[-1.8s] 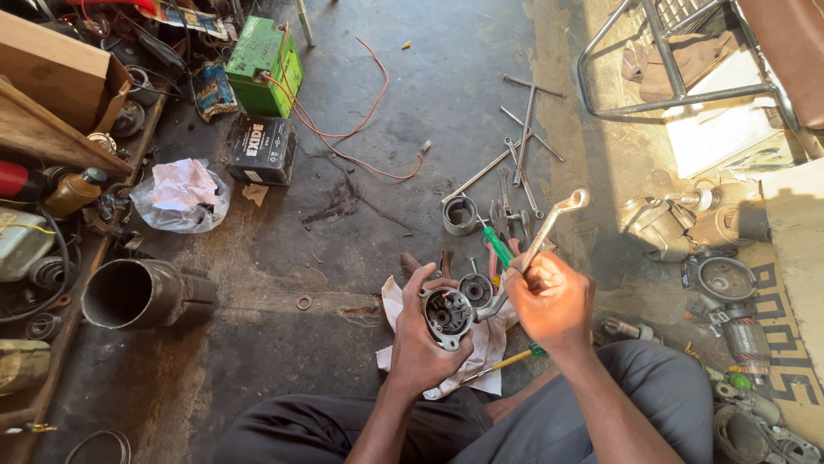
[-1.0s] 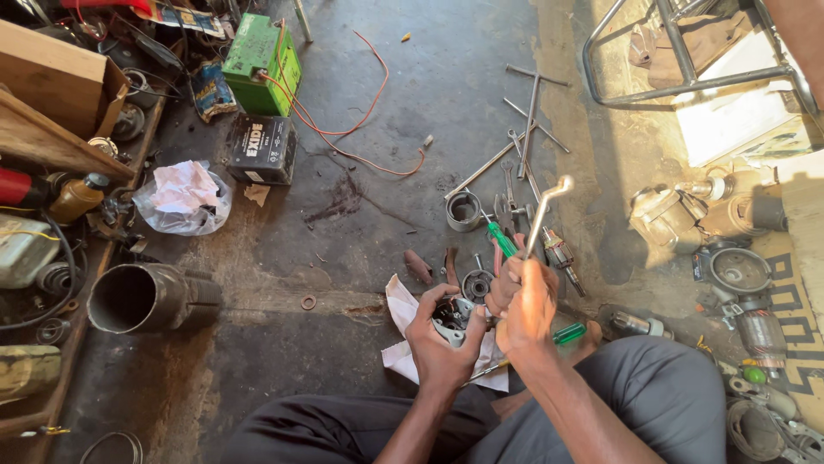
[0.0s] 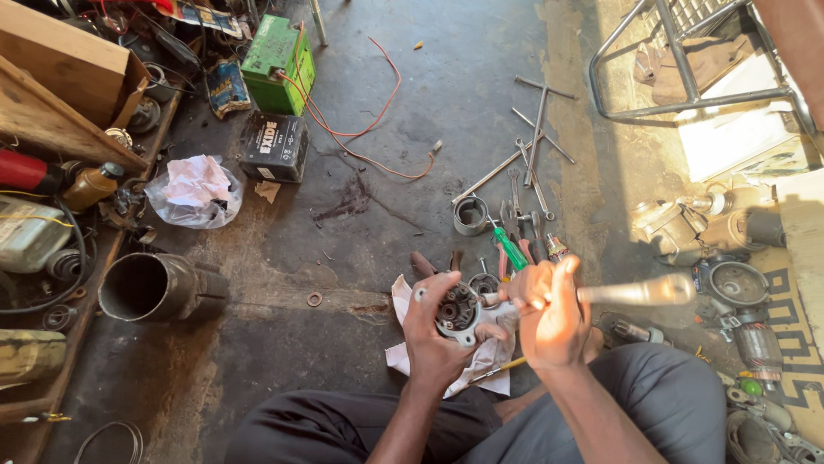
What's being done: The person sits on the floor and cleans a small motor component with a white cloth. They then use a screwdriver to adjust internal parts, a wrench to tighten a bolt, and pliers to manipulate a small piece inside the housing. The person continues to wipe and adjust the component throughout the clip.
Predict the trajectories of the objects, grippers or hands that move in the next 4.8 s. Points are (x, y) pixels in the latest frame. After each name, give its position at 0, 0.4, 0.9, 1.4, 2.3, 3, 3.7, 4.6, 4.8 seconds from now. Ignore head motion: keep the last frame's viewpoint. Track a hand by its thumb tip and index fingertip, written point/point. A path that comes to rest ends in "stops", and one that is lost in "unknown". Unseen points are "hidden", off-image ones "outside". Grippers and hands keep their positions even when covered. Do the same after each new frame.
round metal motor housing: (457, 311) (477, 336) (439, 311) (391, 305) (447, 312) (437, 306) (446, 313) (438, 308) (439, 311)
large offset ring spanner: (592, 295) (581, 262) (568, 373) (512, 378) (540, 244) stops
left hand: (509, 336)/(457, 277) (522, 376)/(492, 309) (494, 325)/(429, 273) (415, 311)/(381, 269) (492, 354)/(444, 272) (484, 351)/(430, 269) (490, 350)/(442, 276) (482, 343)/(433, 274) (485, 341)/(441, 276)
right hand: (573, 264)/(547, 303) (569, 240)/(556, 287) (529, 328)/(513, 348) (482, 333)/(480, 316) (489, 300)/(481, 310) (490, 315)/(482, 304) (487, 310)/(471, 296) (480, 321)/(447, 305) (478, 320)/(451, 302)

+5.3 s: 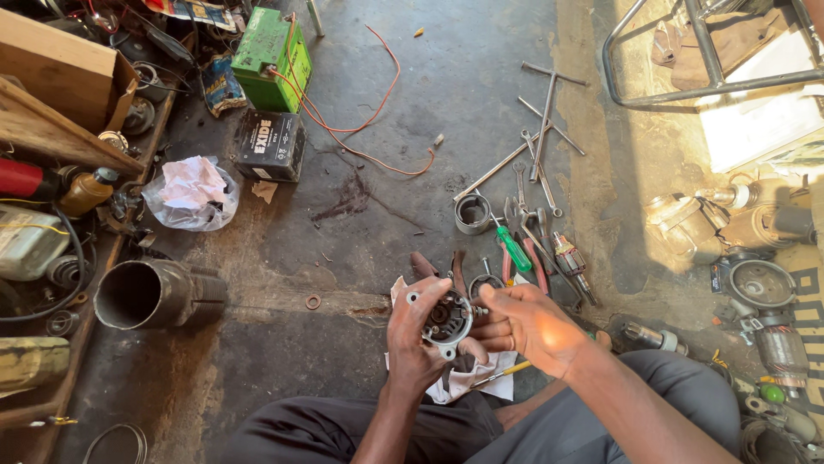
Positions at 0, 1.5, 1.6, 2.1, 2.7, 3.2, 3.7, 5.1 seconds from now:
left hand: (489, 353)/(444, 284) (495, 355)/(441, 280) (496, 357)/(441, 282) (494, 369)/(447, 289) (495, 371)/(443, 290) (475, 370)/(429, 282) (465, 358)/(422, 277) (492, 370)/(433, 290)
right hand: (487, 301)/(468, 317) (486, 318)/(483, 307) (486, 320)/(482, 309) (495, 323)/(488, 336) (492, 334)/(482, 319) (482, 341)/(483, 305) (487, 326)/(486, 312) (485, 333)/(488, 317)

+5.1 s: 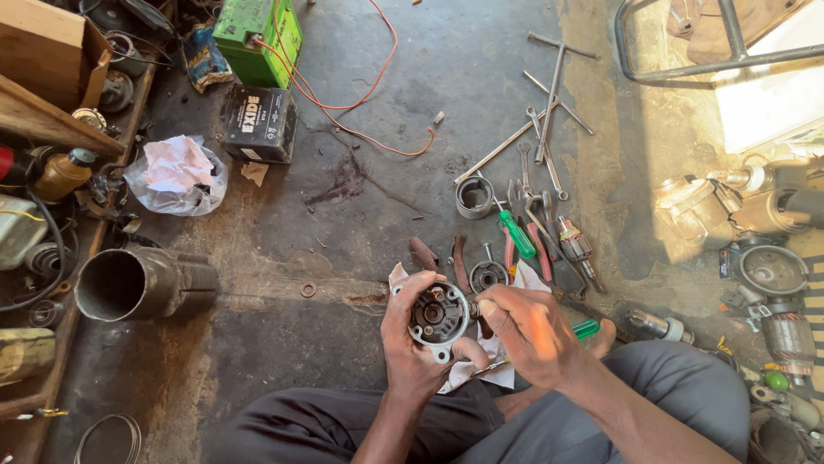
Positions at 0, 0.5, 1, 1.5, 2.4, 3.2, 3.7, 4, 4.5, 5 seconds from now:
left hand: (491, 361)/(430, 277) (484, 363)/(428, 275) (479, 366)/(425, 273) (474, 363)/(421, 272) (470, 353)/(421, 272) (501, 377)/(443, 284) (482, 373)/(424, 278) stops
right hand: (484, 322)/(488, 305) (482, 313)/(486, 302) (488, 322)/(485, 303) (483, 325)/(489, 301) (487, 326)/(488, 298) (508, 306)/(501, 312) (491, 325)/(490, 308) stops

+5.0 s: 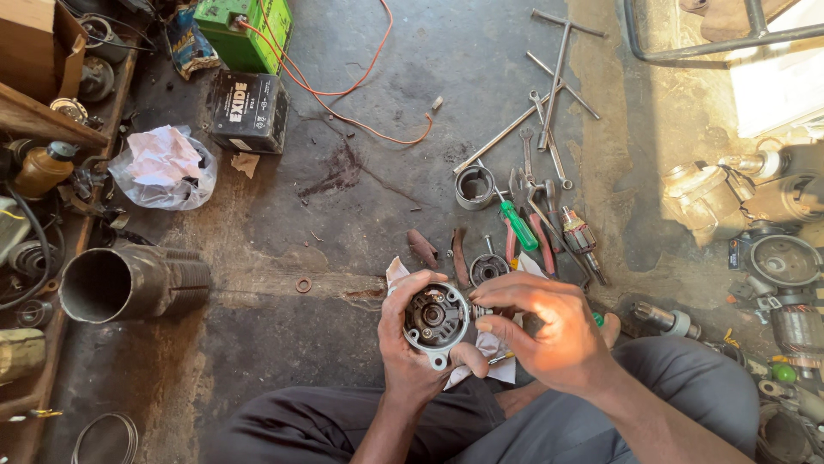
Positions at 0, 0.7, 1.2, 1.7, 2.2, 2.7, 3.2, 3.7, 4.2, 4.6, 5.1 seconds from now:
round metal motor housing: (436, 317) (444, 325) (459, 341) (434, 320) (436, 316) (433, 315) (433, 315) (439, 323) (409, 305) (400, 306) (408, 308)
left hand: (486, 370)/(424, 278) (499, 372)/(433, 284) (505, 383)/(460, 300) (493, 371)/(426, 279) (480, 375)/(427, 276) (465, 372)/(420, 274) (465, 370)/(421, 274) (485, 384)/(430, 281) (466, 332)/(381, 255) (454, 332)/(362, 251) (463, 341)/(371, 249)
right hand: (487, 320)/(483, 300) (500, 326)/(490, 306) (501, 331)/(498, 327) (483, 329)/(484, 303) (484, 328)/(487, 308) (482, 335)/(488, 300) (481, 330)/(490, 307) (485, 333)/(487, 317) (560, 238)/(537, 238) (540, 243)/(547, 239) (548, 225)/(553, 225)

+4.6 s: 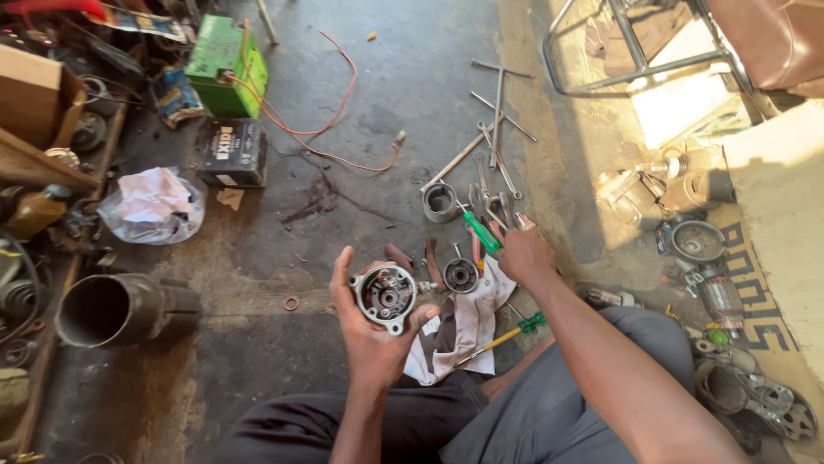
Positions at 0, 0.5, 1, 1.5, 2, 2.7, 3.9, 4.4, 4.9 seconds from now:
round metal motor housing: (386, 295) (394, 296) (397, 294) (382, 288) (376, 287) (384, 285) (393, 287) (390, 279) (376, 258)
pink-handled pliers: (484, 224) (495, 219) (519, 199) (503, 243) (443, 323) (446, 314) (451, 297) (451, 295) (421, 284)
left hand: (436, 311)/(348, 251) (445, 317)/(356, 247) (446, 317)/(361, 244) (431, 312)/(346, 241) (426, 304)/(335, 245) (433, 299)/(338, 251) (445, 294)/(367, 258) (482, 311)/(478, 308) (442, 308)/(425, 297)
right hand: (505, 249)/(511, 245) (510, 233)/(514, 233) (515, 220)/(512, 212) (513, 255)/(493, 247) (475, 366)/(443, 331) (473, 361)/(444, 334) (474, 343)/(465, 341) (456, 327)/(465, 315) (506, 271)/(499, 252)

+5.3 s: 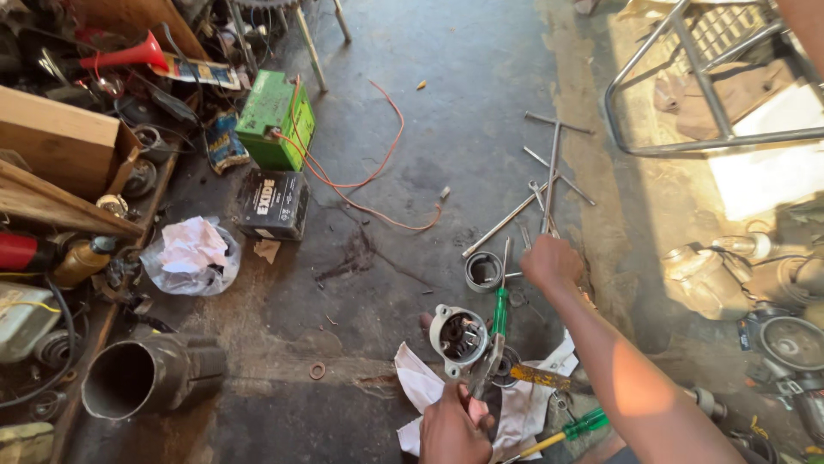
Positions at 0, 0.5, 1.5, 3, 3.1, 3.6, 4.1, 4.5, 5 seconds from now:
round metal motor housing: (458, 336) (456, 330) (457, 324) (463, 333) (460, 333) (442, 320) (415, 308) (465, 324) (464, 331)
pink-handled pliers: (482, 376) (484, 381) (483, 374) (488, 399) (486, 396) (466, 369) (455, 347) (484, 382) (485, 393)
small steel wrench: (527, 238) (525, 233) (523, 221) (505, 329) (505, 327) (487, 341) (430, 364) (525, 305) (500, 329)
left hand: (477, 402)/(463, 385) (484, 426)/(476, 411) (476, 418)/(467, 398) (492, 450)/(478, 432) (488, 446)/(475, 427) (463, 418)/(463, 395) (458, 398)/(456, 383) (472, 423)/(469, 402) (476, 438)/(472, 415)
right hand: (521, 252)/(540, 251) (533, 246)/(530, 238) (534, 211)/(532, 206) (516, 322)/(510, 306) (517, 316)/(514, 301) (499, 339)/(500, 324) (453, 402)/(431, 395) (545, 270)/(543, 251) (506, 291)/(504, 286)

